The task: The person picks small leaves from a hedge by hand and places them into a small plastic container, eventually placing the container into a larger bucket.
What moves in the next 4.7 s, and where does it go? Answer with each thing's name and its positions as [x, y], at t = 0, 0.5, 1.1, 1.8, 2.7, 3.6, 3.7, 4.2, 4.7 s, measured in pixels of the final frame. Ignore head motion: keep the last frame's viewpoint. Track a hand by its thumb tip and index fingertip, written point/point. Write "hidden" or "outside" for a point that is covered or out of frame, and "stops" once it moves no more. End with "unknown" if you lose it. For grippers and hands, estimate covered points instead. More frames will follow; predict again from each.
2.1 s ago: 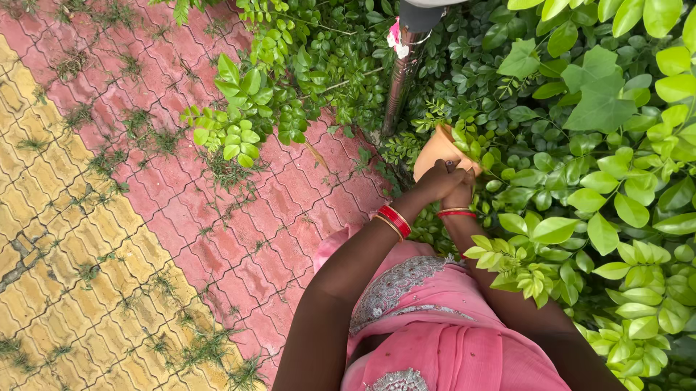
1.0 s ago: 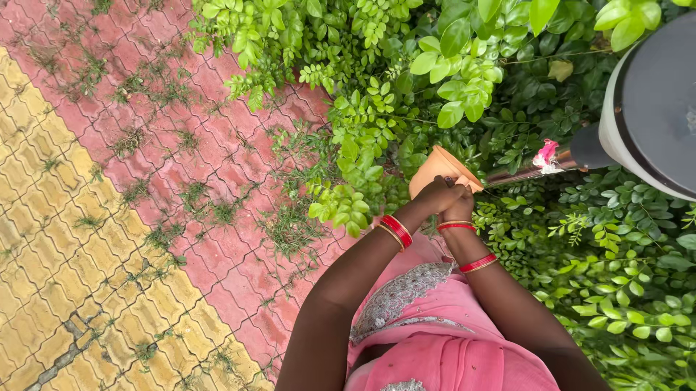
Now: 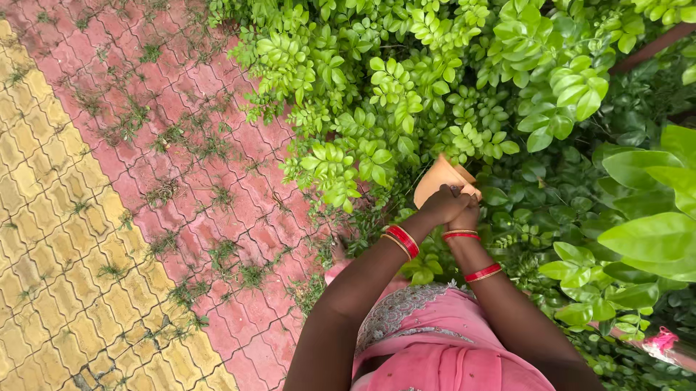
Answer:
small orange plastic mug: [444, 180] [414, 143] [377, 105] [348, 29] outside outside outside outside outside
left hand: [471, 190]/[456, 178] [431, 151]/[423, 138] [387, 117]/[384, 113] [357, 32]/[350, 40] outside outside outside outside outside
right hand: [459, 184]/[460, 187] [427, 145]/[422, 139] [381, 112]/[380, 111] [351, 32]/[351, 31] outside outside outside outside outside

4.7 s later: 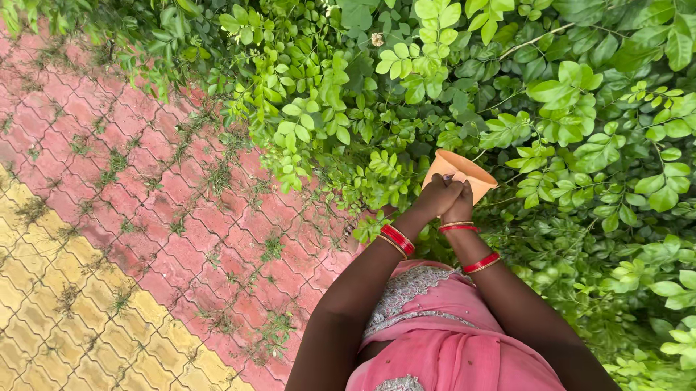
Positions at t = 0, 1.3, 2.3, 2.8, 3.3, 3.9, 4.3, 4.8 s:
small orange plastic mug: [458, 177] [321, 82] [234, 46] [189, 11] outside outside outside outside
left hand: [460, 183]/[442, 178] [314, 82]/[311, 88] [230, 45]/[235, 54] [184, 9]/[191, 16] outside outside outside outside
right hand: [454, 178]/[451, 177] [324, 78]/[312, 78] [241, 41]/[229, 42] [206, 14]/[199, 11] outside outside outside outside

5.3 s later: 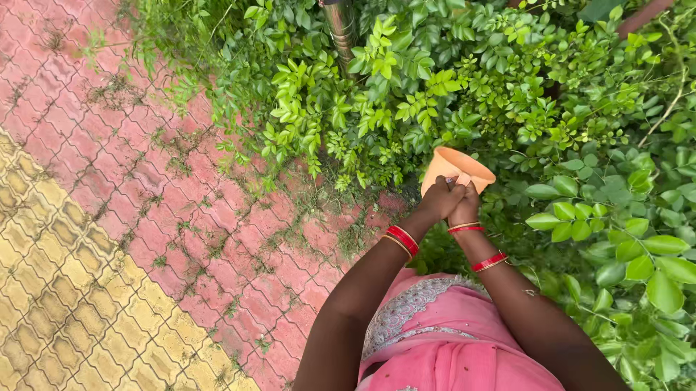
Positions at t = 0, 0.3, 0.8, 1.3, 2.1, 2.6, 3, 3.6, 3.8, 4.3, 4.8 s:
small orange plastic mug: [456, 173] [423, 149] [358, 113] [320, 88] [269, 11] outside outside outside outside outside outside
left hand: [462, 187]/[443, 184] [433, 155]/[415, 155] [363, 118]/[353, 121] [320, 95]/[314, 98] [246, 3]/[255, 13] outside outside outside outside outside outside
right hand: [455, 182]/[452, 181] [429, 151]/[424, 151] [361, 116]/[358, 115] [322, 94]/[320, 91] [265, 13]/[259, 14] outside outside outside outside outside outside

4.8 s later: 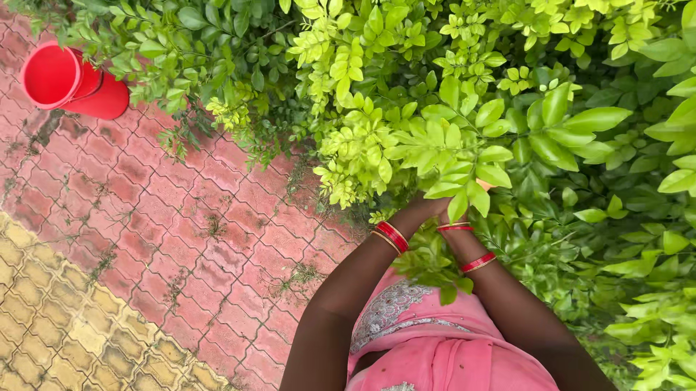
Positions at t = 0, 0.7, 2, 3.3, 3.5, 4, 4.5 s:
small orange plastic mug: [474, 182] hidden hidden [190, 19] [176, 14] [142, 3] outside
left hand: [460, 182]/[449, 173] [389, 134]/[383, 113] [272, 88]/[278, 94] [179, 15]/[187, 25] [176, 17]/[184, 18] [141, 8]/[146, 16] outside/[120, 1]
right hand: [468, 176]/[460, 161] [405, 139]/[400, 128] [277, 86]/[275, 80] [179, 14]/[172, 13] [175, 14]/[166, 10] [142, 2]/outside outside

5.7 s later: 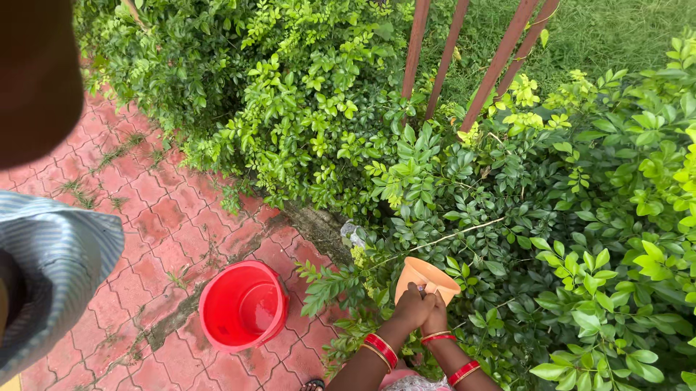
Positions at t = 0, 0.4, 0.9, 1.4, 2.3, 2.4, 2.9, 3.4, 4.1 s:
small orange plastic mug: [425, 283] [428, 282] [427, 287] [428, 287] [425, 297] [425, 300] [416, 280] [392, 241] [366, 225]
left hand: [432, 295]/[415, 289] [434, 295]/[417, 287] [435, 299]/[418, 290] [438, 302]/[419, 293] [433, 313]/[414, 303] [432, 315]/[413, 305] [424, 296]/[407, 288] [398, 250]/[382, 247] [372, 229]/[359, 233]
right hand: [426, 289]/[421, 279] [424, 289]/[421, 282] [425, 293]/[423, 287] [428, 295]/[425, 289] [424, 307]/[421, 303] [425, 309]/[421, 306] [421, 290]/[415, 286] [395, 245]/[390, 242] [367, 225]/[362, 221]

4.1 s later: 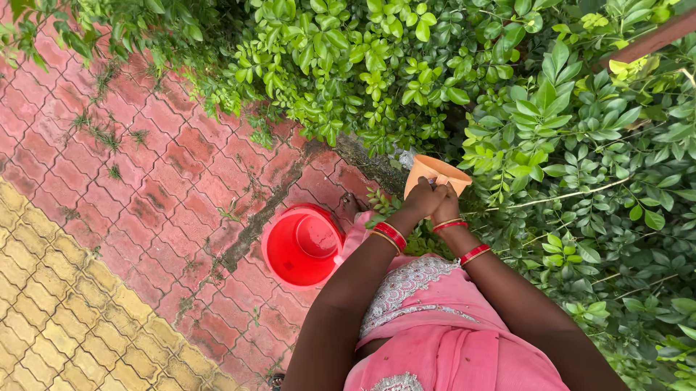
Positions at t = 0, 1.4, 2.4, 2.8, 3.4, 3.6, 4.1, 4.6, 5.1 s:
small orange plastic mug: [436, 179] [328, 97] hidden hidden outside outside outside outside outside
left hand: [445, 187]/[425, 184] [342, 98]/[328, 107] [255, 76]/[253, 78] [225, 60]/[224, 64] [173, 8]/[175, 18] outside/[163, 6] outside outside outside
right hand: [438, 182]/[432, 177] [333, 84]/[318, 85] [247, 52]/[242, 49] [210, 42]/[205, 40] [163, 4]/[157, 5] outside outside outside outside

